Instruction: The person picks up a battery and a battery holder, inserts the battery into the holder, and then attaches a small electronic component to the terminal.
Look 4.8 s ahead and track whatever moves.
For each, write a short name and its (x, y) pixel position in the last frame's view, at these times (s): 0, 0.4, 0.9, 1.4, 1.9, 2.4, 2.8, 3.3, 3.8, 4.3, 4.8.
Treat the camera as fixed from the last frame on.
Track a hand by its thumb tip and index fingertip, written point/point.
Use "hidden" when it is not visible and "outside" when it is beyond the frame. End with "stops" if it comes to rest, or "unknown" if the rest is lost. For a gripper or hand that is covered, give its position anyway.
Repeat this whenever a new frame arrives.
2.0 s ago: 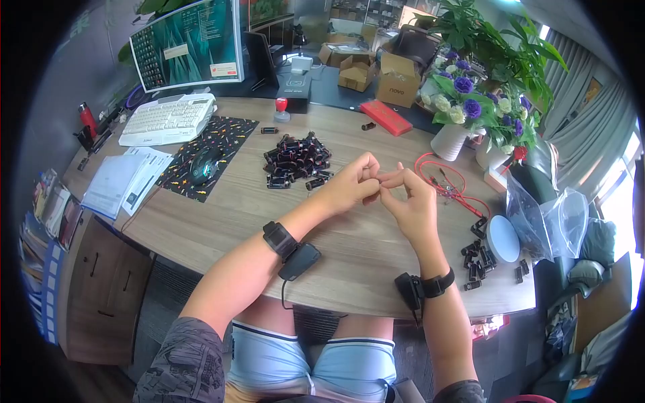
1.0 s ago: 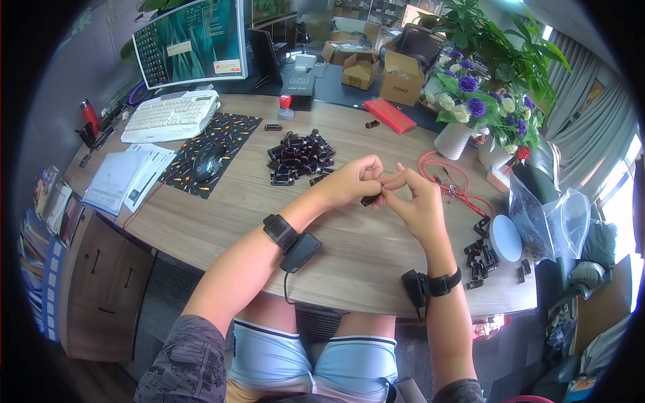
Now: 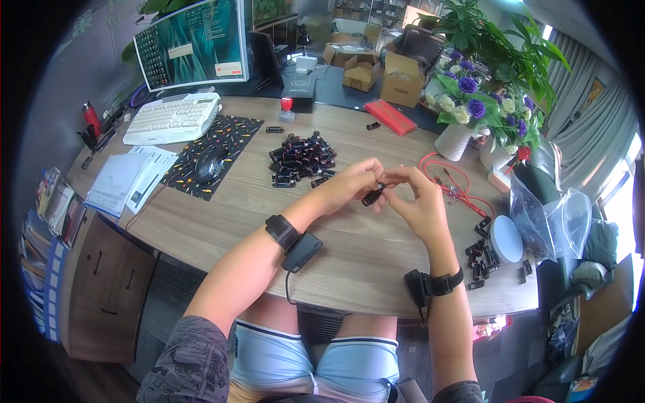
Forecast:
small black battery holder: (372, 196) (371, 200) (371, 202) (371, 199) (370, 190) (374, 187) (372, 183) (379, 184) (369, 182) (370, 182) (382, 175)
left hand: (385, 169)/(380, 182) (380, 187)/(375, 183) (382, 191)/(375, 184) (381, 185)/(383, 182) (374, 179)/(377, 178) (375, 177)/(380, 179) (375, 174)/(382, 173) (381, 181)/(378, 181) (380, 192)/(375, 183) (379, 194)/(376, 177) (373, 180)/(373, 166)

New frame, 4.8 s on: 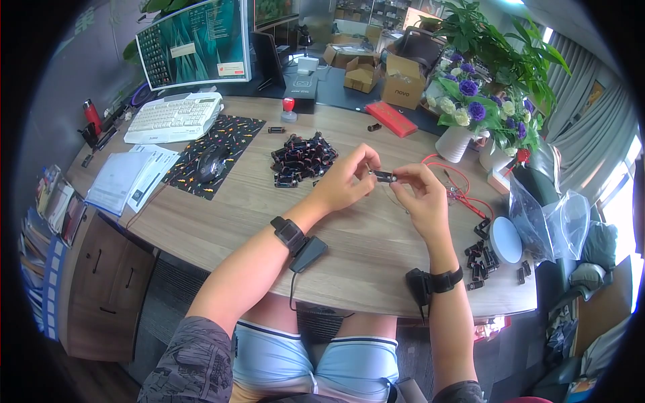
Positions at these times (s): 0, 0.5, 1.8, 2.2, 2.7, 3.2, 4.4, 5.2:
left hand: (375, 181)/(375, 167) (376, 178)/(375, 167) (380, 180)/(376, 173) (377, 180)/(377, 173) (378, 184)/(377, 175) (380, 190)/(380, 181) (379, 182)/(375, 177) (383, 192)/(394, 176)

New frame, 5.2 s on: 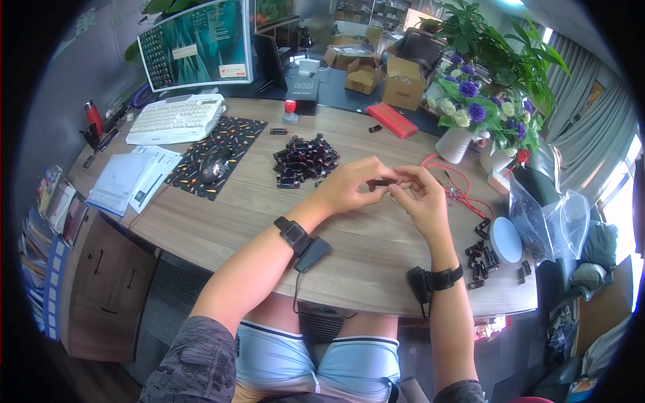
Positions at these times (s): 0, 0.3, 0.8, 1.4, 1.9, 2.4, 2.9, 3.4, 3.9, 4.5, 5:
small black battery holder: (381, 183) (360, 156) (327, 144) hidden hidden hidden hidden hidden hidden hidden hidden
small black battery holder: hidden hidden hidden hidden hidden hidden (474, 245) (451, 215) (378, 180) stops
tiny electronic component with wire leads: hidden hidden hidden hidden hidden hidden hidden hidden hidden (417, 198) (406, 181)
left hand: (384, 192)/(395, 177) (369, 164)/(373, 152) (335, 138)/(334, 127) (370, 178)/(367, 178) (368, 170)/(366, 171) (369, 170)/(366, 172) (371, 171)/(369, 175) (379, 183)/(379, 180) (376, 169)/(377, 169) (372, 161)/(373, 170) (389, 180)/(390, 180)
right hand: (392, 189)/(396, 168) (395, 184)/(395, 172) (417, 181)/(418, 179) (527, 288)/(516, 289) (514, 396)/(507, 373) (550, 247)/(541, 237) (471, 253)/(477, 245) (452, 217)/(454, 221) (410, 181)/(404, 181) (421, 203)/(422, 199) (412, 186)/(410, 189)

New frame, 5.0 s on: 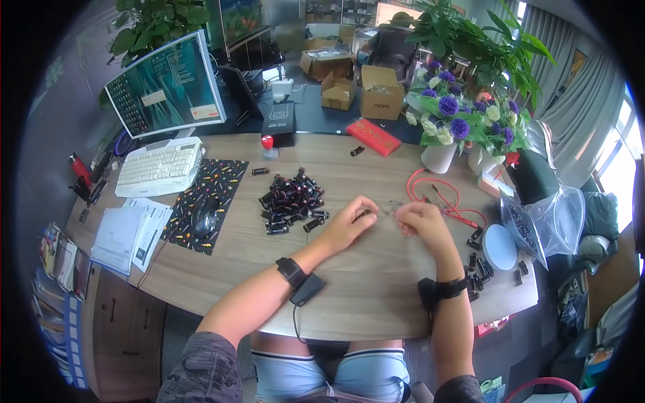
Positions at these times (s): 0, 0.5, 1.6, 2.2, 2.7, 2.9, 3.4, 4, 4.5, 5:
small black battery holder: (363, 215) (360, 217) (355, 217) (356, 216) (357, 216) (358, 217) (358, 215) (355, 216) (345, 211) (350, 215)
tiny electronic component with wire leads: (393, 212) (380, 216) (377, 215) (377, 214) (375, 217) (375, 219) (374, 216) (373, 214) (376, 211) (373, 216)
left hand: (375, 216)/(376, 213) (377, 221)/(373, 220) (373, 219)/(373, 220) (372, 220)/(371, 224) (371, 219)/(371, 225) (371, 223)/(369, 228) (372, 217)/(371, 224) (371, 217)/(371, 219) (363, 208)/(366, 201) (369, 218)/(370, 214)
right hand: (399, 216)/(398, 218) (385, 219)/(383, 220) (383, 220)/(383, 212) (383, 218)/(383, 212) (380, 224)/(379, 214) (382, 226)/(381, 215) (379, 223)/(379, 214) (377, 222)/(374, 212) (383, 216)/(380, 209) (378, 223)/(375, 217)

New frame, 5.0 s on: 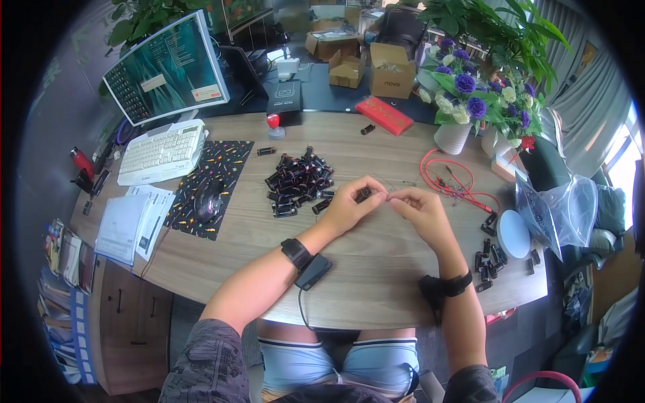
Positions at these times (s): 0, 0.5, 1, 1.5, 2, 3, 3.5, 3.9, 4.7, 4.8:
small black battery holder: (363, 194) (369, 200) (377, 210) (366, 196) (367, 200) (367, 200) (367, 195) (373, 199) stops
left hand: (383, 198)/(384, 194) (389, 207)/(386, 207) (393, 219)/(390, 216) (386, 203)/(389, 189) (389, 209)/(390, 198) (389, 207)/(390, 195) (370, 202)/(377, 186) (376, 203)/(382, 191) (382, 206)/(386, 193) (383, 203)/(386, 192)
right hand: (393, 204)/(390, 197) (394, 199)/(390, 192) (395, 197)/(389, 189) (394, 203)/(391, 185) (395, 204)/(393, 184) (397, 202)/(393, 204) stops

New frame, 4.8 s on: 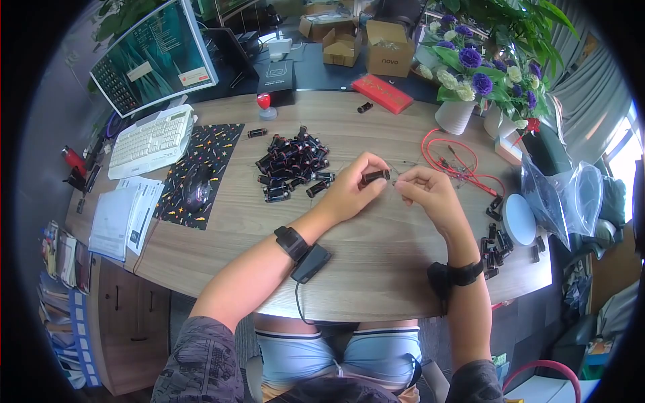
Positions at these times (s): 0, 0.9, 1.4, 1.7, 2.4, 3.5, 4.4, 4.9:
left hand: (383, 184)/(387, 172) (375, 172)/(388, 174) (378, 166)/(382, 152) (383, 178)/(384, 163) (385, 186)/(386, 178) (388, 191)/(386, 174) (393, 191)/(387, 175) (392, 196)/(388, 179)

